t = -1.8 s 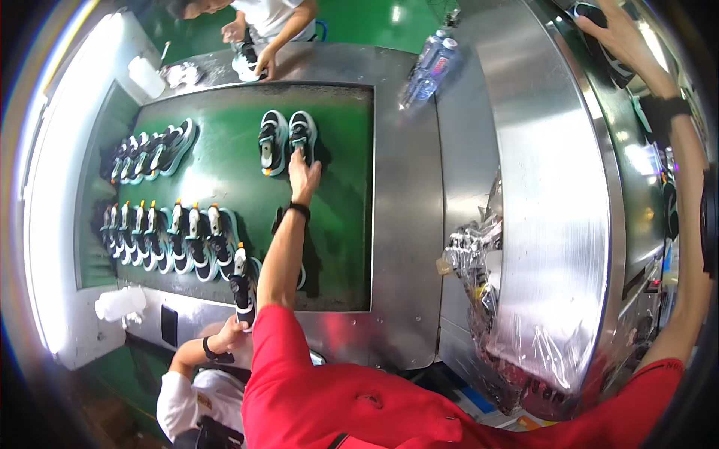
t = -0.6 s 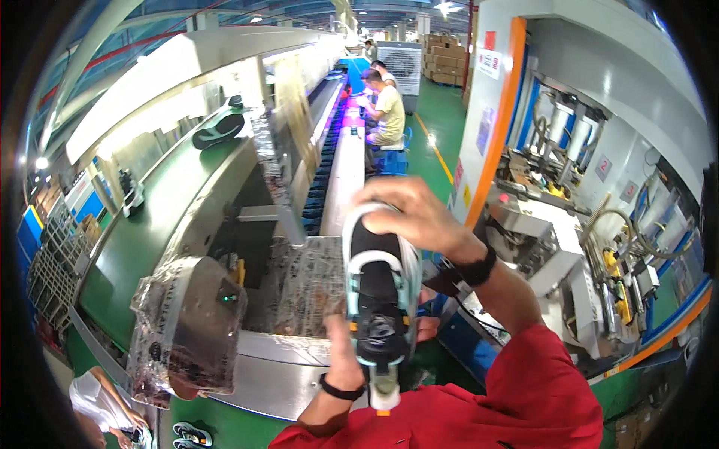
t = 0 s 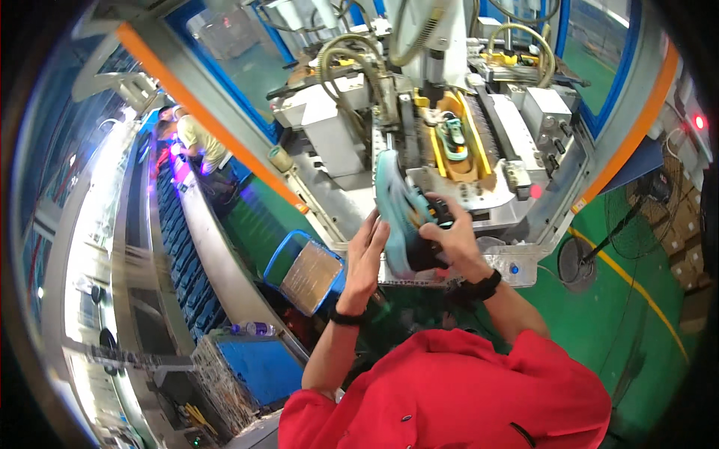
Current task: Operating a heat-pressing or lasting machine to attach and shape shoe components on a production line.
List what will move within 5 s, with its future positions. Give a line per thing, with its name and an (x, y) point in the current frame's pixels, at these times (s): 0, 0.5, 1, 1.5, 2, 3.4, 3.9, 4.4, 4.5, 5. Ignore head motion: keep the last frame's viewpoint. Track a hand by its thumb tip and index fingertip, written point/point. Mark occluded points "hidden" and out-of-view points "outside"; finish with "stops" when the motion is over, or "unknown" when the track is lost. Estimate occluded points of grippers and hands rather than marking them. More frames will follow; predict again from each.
black and mint sneaker: (407, 216) (550, 174) (464, 120) (434, 131) (439, 131) hidden hidden hidden hidden hidden
black and mint sneaker: (453, 137) (441, 123) (417, 166) (305, 285) (345, 369) outside outside hidden hidden hidden
black and mint sneaker: (106, 385) (106, 385) (106, 385) (106, 385) (106, 385) (106, 385) (106, 385) (109, 368) (113, 366) (118, 391)
left hand: (384, 224)/(380, 207) (457, 143)/(431, 133) (415, 191)/(418, 190) (327, 311)/(321, 304) (360, 381)/(358, 377) outside (138, 440)/(130, 442) (124, 371)/(112, 373) (126, 368)/(117, 375) (126, 413)/(121, 415)
right hand: (422, 229)/(426, 199) (561, 191)/(572, 174) (468, 107)/(481, 104) (436, 134)/(437, 124) (406, 258)/(405, 256) (210, 351)/(203, 338) (208, 361)/(203, 348) (209, 365)/(204, 353) stops

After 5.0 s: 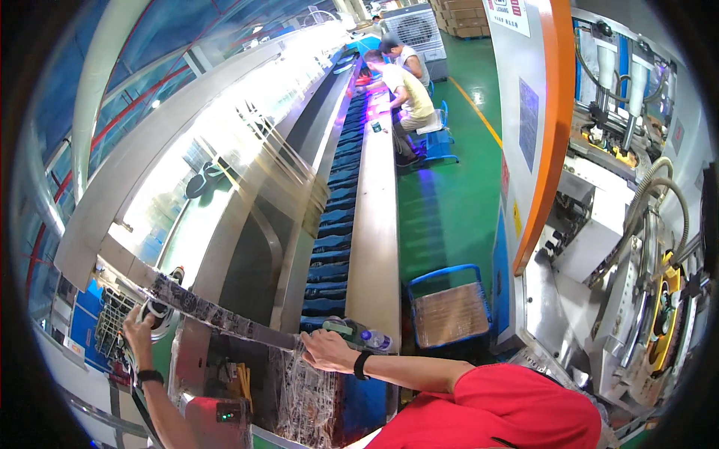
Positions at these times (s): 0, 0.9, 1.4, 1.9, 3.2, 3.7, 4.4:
black and mint sneaker: (163, 305) (304, 402) (297, 401) (306, 393) hidden (638, 289) (644, 295)
black and mint sneaker: (664, 314) (664, 314) (664, 314) (664, 314) (645, 295) (601, 367) outside
left hand: (150, 315)/(140, 307) (283, 404)/(273, 395) (293, 408)/(280, 395) (309, 415)/(283, 396) (641, 297)/(639, 289) (551, 391)/(549, 365) outside/(463, 445)
right hand: (307, 352)/(309, 338) (329, 410)/(298, 379) (316, 406)/(297, 385) (326, 405)/(321, 376) unknown

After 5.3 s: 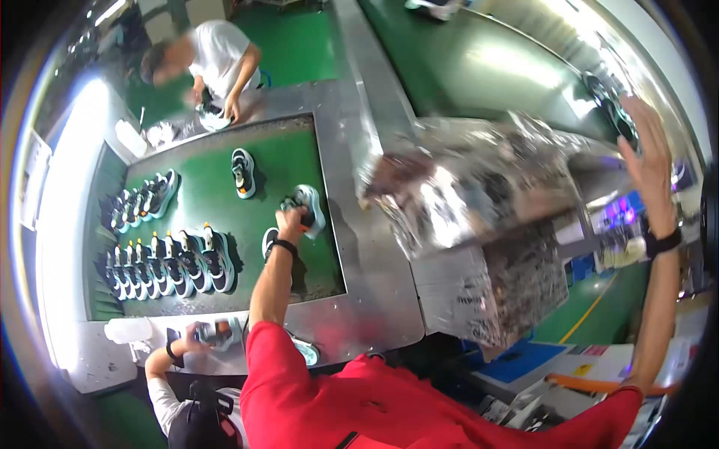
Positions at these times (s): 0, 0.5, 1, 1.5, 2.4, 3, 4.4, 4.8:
black and mint sneaker: (306, 210) (268, 160) (266, 167) stops
black and mint sneaker: (433, 8) outside (484, 22) (597, 170) (571, 332) outside outside outside
black and mint sneaker: hidden hidden hidden hidden hidden outside (552, 440) (517, 428)
left hand: (305, 208)/(301, 208) (281, 192)/(269, 168) (340, 234)/(335, 221) (476, 330)/(482, 313) (546, 343)/(555, 304) outside (531, 426)/(531, 414) (489, 417)/(488, 410)
right hand: (632, 139)/(628, 101) outside (516, 38)/(515, 23) (631, 124)/(633, 103) (567, 346)/(594, 324) outside outside (499, 436)/(501, 435)

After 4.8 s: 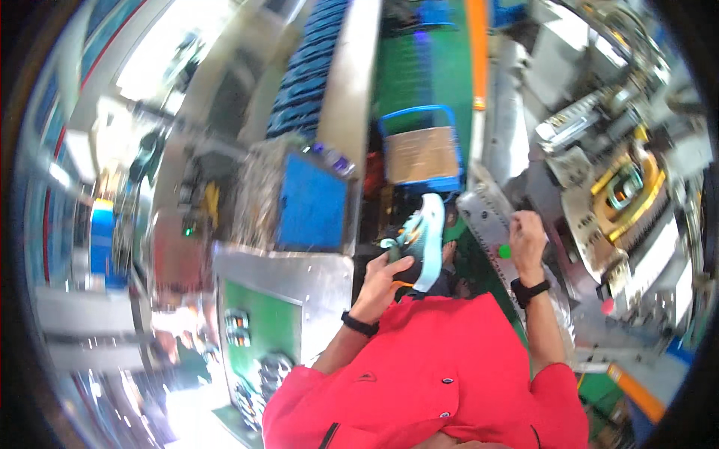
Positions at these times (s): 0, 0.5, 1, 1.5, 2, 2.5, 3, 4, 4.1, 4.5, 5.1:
black and mint sneaker: (418, 244) (334, 303) (280, 322) (277, 319) (294, 352) stops
black and mint sneaker: hidden (148, 165) (148, 165) (146, 180) (116, 227) (290, 257) (608, 286) (669, 285) (657, 252) (636, 213) (649, 217)
black and mint sneaker: hidden hidden hidden hidden hidden hidden (671, 319) (654, 252) (644, 268) (530, 231) (498, 293)
left hand: (410, 259)/(414, 251) (341, 305)/(343, 304) (290, 321)/(285, 328) (284, 316)/(286, 325) (279, 287)/(286, 282) (278, 252)/(331, 239) (606, 291)/(608, 269) (643, 250)/(640, 254) (622, 267)/(619, 263) (480, 258)/(478, 236) (461, 308)/(459, 300)
right hand: (517, 220)/(517, 216) (502, 200)/(500, 195) (171, 141)/(166, 133) (141, 191)/(143, 179) (123, 200)/(97, 221) (299, 263)/(250, 264) (601, 327)/(630, 303) (681, 285)/(684, 287) (670, 248)/(675, 250) (645, 205)/(654, 211) (525, 255)/(529, 246)

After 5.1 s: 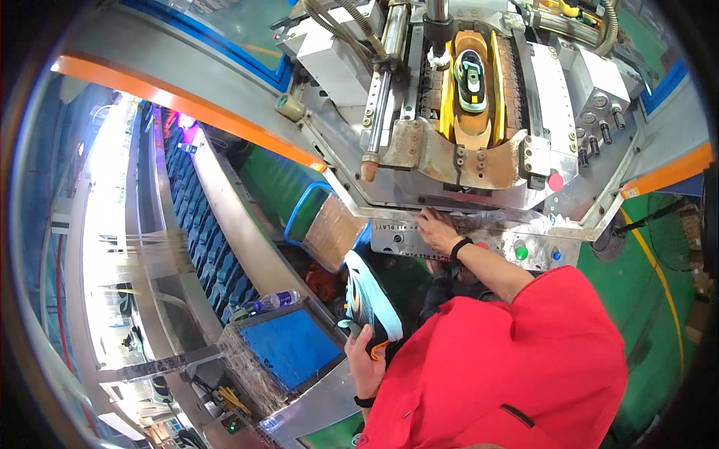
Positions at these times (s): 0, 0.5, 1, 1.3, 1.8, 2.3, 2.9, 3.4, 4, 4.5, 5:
black and mint sneaker: hidden hidden hidden hidden hidden hidden (550, 130) (550, 130) (515, 104) (367, 224) (392, 270)
black and mint sneaker: (368, 303) (358, 339) (361, 400) (346, 430) (340, 441) stops
black and mint sneaker: hidden hidden (160, 375) (160, 375) (159, 368) (160, 418) (317, 308) (593, 192) (619, 131) (502, 92) (519, 92)
left hand: (367, 330)/(365, 325) (365, 349)/(368, 342) (360, 401)/(363, 398) (347, 431)/(347, 431) (337, 426)/(339, 428) (282, 426)/(278, 401) (319, 317)/(328, 288) (512, 133)/(490, 123) (508, 111)/(508, 111) (354, 269)/(352, 249) (367, 293)/(370, 291)
right hand: (420, 231)/(415, 222) (426, 216)/(422, 208) (232, 298)/(219, 298) (157, 378)/(156, 392) (156, 356)/(155, 371) (140, 414)/(125, 403) (368, 303)/(352, 248) (591, 211)/(605, 181) (630, 141)/(636, 125) (499, 87)/(513, 76) (443, 232)/(444, 224)

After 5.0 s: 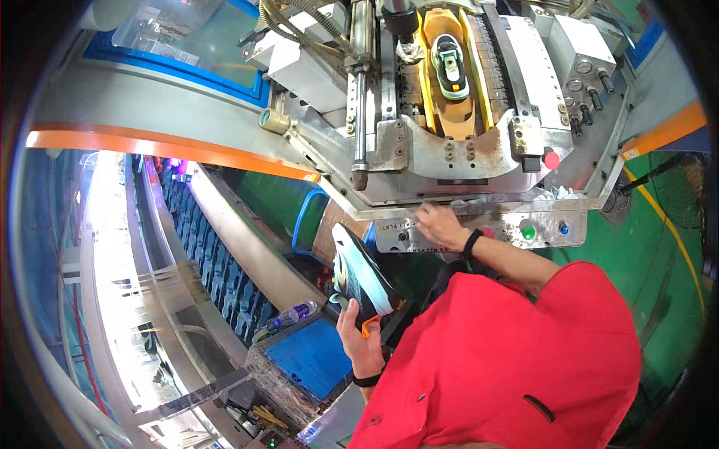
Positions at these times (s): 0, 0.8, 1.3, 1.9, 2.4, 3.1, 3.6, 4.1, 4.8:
black and mint sneaker: (359, 278) (379, 300) (368, 350) (388, 418) (361, 446) hidden hidden hidden hidden
black and mint sneaker: hidden hidden hidden hidden hidden hidden hidden (457, 248) (467, 52)
black and mint sneaker: outside outside outside outside outside outside outside (304, 328) (628, 175)
left hand: (350, 303)/(353, 300) (372, 312)/(372, 301) (388, 342)/(384, 332) (397, 404)/(402, 401) (364, 433)/(366, 433) (384, 385)/(383, 379) outside/(277, 429) (312, 331)/(312, 299) (480, 72)/(446, 61)
right hand: (422, 225)/(421, 216) outside unknown

